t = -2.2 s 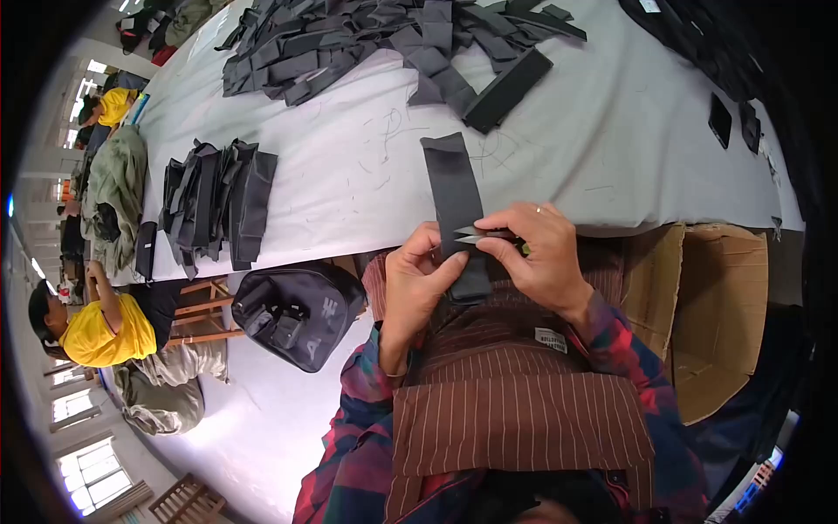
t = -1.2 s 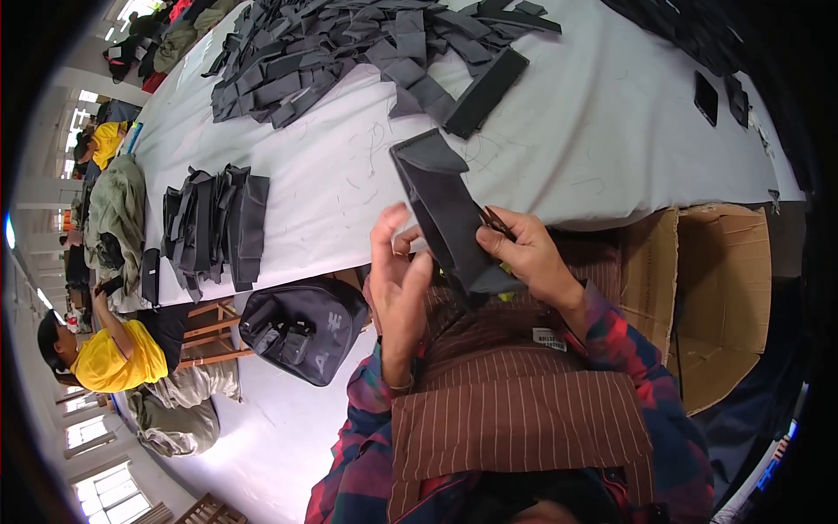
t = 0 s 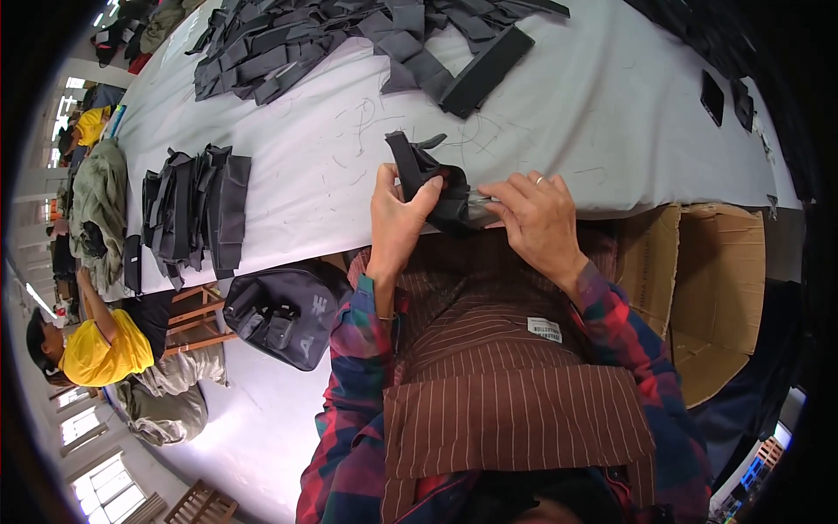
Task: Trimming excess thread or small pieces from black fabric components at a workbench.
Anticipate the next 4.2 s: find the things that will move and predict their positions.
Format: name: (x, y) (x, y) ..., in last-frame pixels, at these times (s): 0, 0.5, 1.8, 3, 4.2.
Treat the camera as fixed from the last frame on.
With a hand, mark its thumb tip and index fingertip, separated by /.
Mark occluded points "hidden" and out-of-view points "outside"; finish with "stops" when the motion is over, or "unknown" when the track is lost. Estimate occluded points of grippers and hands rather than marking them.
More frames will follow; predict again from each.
black thread snips with yellow-green ribbon: (487, 199) (482, 201) (469, 200) hidden hidden
right hand: (494, 205)/(489, 192) (490, 206)/(488, 195) (479, 198)/(474, 194) (463, 196)/(460, 195) (464, 190)/(464, 187)

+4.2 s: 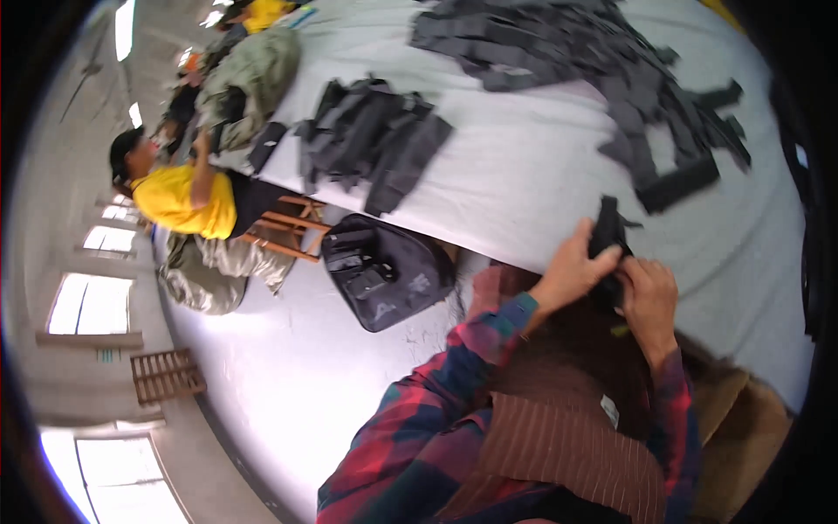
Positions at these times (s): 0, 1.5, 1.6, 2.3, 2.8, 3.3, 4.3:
black thread snips with yellow-green ribbon: hidden (646, 292) (644, 295) (627, 287) (626, 284) (625, 280) (653, 310)
black fabric strip: (608, 242) (590, 264) (591, 266) (586, 251) (585, 248) (579, 256) (577, 254)
left hand: (618, 252)/(599, 236) (590, 260)/(592, 243) (590, 261)/(592, 244) (586, 264)/(590, 229) (587, 267)/(593, 234) (579, 281)/(588, 239) (571, 286)/(582, 252)
right hand: (624, 273)/(625, 270) (639, 301)/(646, 282) (637, 302)/(644, 284) (628, 299)/(633, 284) (614, 287)/(612, 278) (625, 289)/(628, 276) (646, 312)/(642, 291)

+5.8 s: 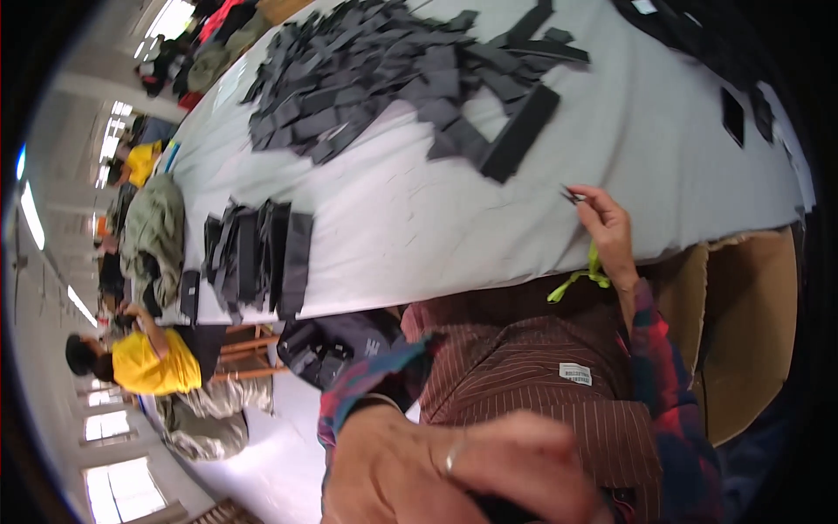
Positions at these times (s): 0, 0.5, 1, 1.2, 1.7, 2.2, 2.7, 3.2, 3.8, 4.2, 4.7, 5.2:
black thread snips with yellow-green ribbon: (577, 199) (582, 203) (584, 197) (582, 201) (555, 182) (555, 195) (553, 199) (587, 220) (528, 246) (516, 253) (524, 255) (513, 261)
black fabric strip: (520, 132) (520, 132) (520, 132) (532, 126) (519, 213) (528, 222) (533, 224) (529, 243) (461, 229) (452, 233) (458, 238) (460, 243)
right hand: (581, 206)/(573, 192) (580, 211)/(573, 197) (587, 206)/(580, 192) (584, 207)/(577, 192) (556, 185)/(554, 179) (562, 197)/(565, 200) (557, 209)/(560, 208) (566, 216)/(569, 198) (510, 252)/(503, 241) (509, 260)/(506, 241) (514, 258)/(512, 250) (510, 266)/(506, 251)

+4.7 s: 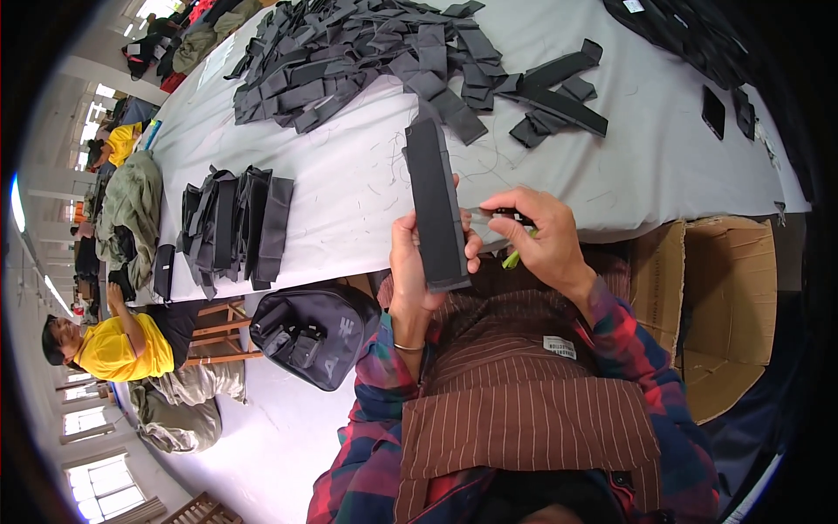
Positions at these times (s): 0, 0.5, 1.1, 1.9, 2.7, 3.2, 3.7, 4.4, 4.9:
black thread snips with yellow-green ribbon: (504, 215) (493, 221) (494, 208) (512, 193) (510, 199) (507, 196) (494, 196) (484, 192) (471, 262)
black fabric strip: (436, 203) (438, 208) (454, 215) (461, 229) (458, 228) (460, 228) (460, 232) (467, 239) (424, 223)
left hand: (413, 208)/(453, 177) (426, 216)/(451, 184) (437, 225)/(474, 231) (437, 238)/(477, 245) (439, 238)/(476, 246) (444, 237)/(480, 254) (445, 239)/(475, 245) (449, 238)/(474, 232) (407, 228)/(437, 203)
right hand: (494, 218)/(492, 210) (490, 226)/(486, 212) (490, 212)/(489, 200) (505, 194)/(508, 187) (501, 200)/(507, 193) (501, 198)/(503, 186) (491, 199)/(492, 188) (484, 193)/(486, 184) (466, 281)/(455, 245)

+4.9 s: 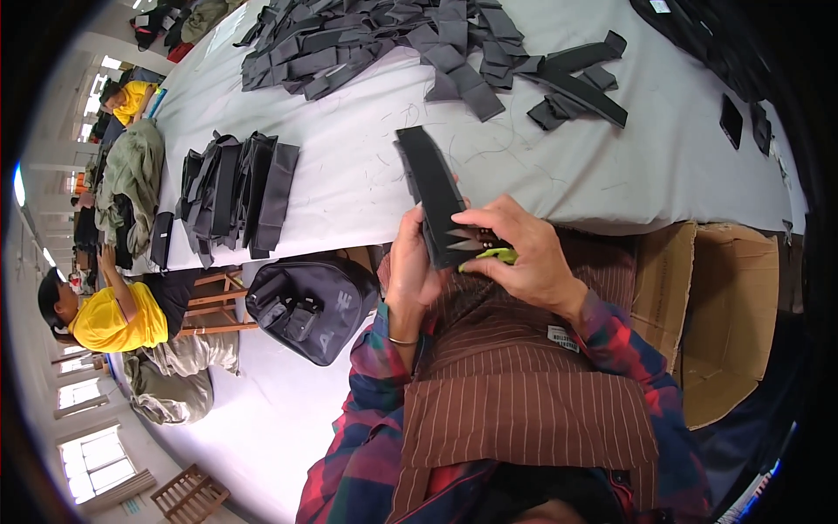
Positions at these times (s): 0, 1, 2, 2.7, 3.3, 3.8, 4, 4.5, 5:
black thread snips with yellow-green ribbon: (481, 240) (522, 178) (503, 233) (518, 209) (522, 207) (478, 209) (494, 206) (497, 195) (494, 191)
black fabric strip: (433, 196) (476, 218) (468, 183) (468, 207) (469, 210) (468, 194) (471, 194) (460, 219) (453, 194)
left hand: (416, 201)/(448, 177) (471, 239)/(469, 229) (462, 229)/(470, 200) (467, 225)/(471, 204) (470, 229)/(474, 215) (473, 232)/(464, 220) (472, 235)/(468, 218) (471, 240)/(469, 222) (468, 227)/(460, 223)
right hand: (474, 259)/(465, 221) (501, 182)/(506, 185) (487, 238)/(482, 214) (514, 217)/(510, 200) (513, 214)/(514, 204) (489, 211)/(495, 202) (487, 216)/(484, 198) (480, 205)/(483, 207) (484, 199)/(487, 178)

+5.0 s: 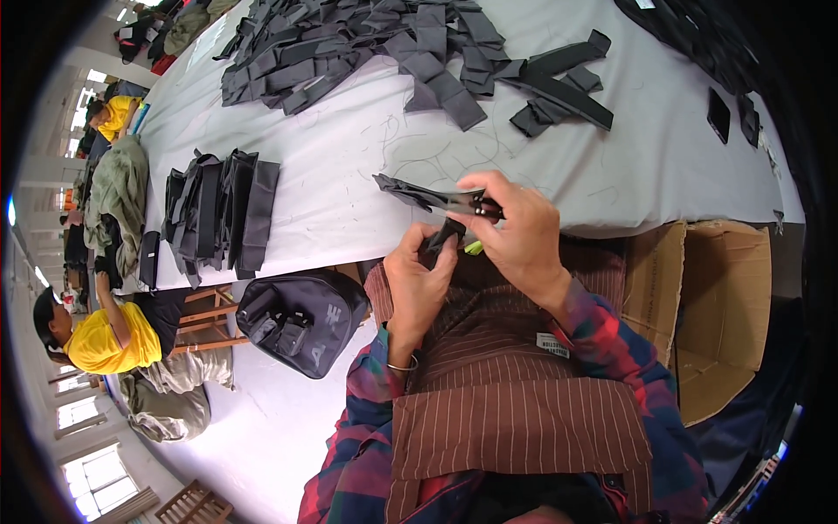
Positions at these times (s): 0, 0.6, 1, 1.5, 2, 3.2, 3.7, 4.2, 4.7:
black thread snips with yellow-green ribbon: (477, 204) (465, 220) (470, 211) (473, 220) (466, 230) (484, 222) (493, 227) (494, 270) (498, 221)
black fabric strip: (435, 207) (431, 205) (434, 202) (445, 195) (439, 199) (458, 194) (456, 192) (453, 186) (471, 196)
left hand: (452, 240)/(443, 237) (448, 236)/(438, 238) (447, 239)/(435, 238) (430, 244)/(426, 237) (429, 245)/(422, 248) (435, 231)/(448, 213) (448, 225)/(461, 233) (463, 228)/(459, 207) (469, 237)/(464, 219)
right hand: (466, 213)/(468, 192) (466, 224)/(472, 214) (474, 216)/(480, 210) (472, 226)/(475, 210) (467, 234)/(474, 226) (471, 240)/(465, 205) (483, 243)/(476, 211) (503, 263)/(490, 252) (483, 229)/(486, 210)

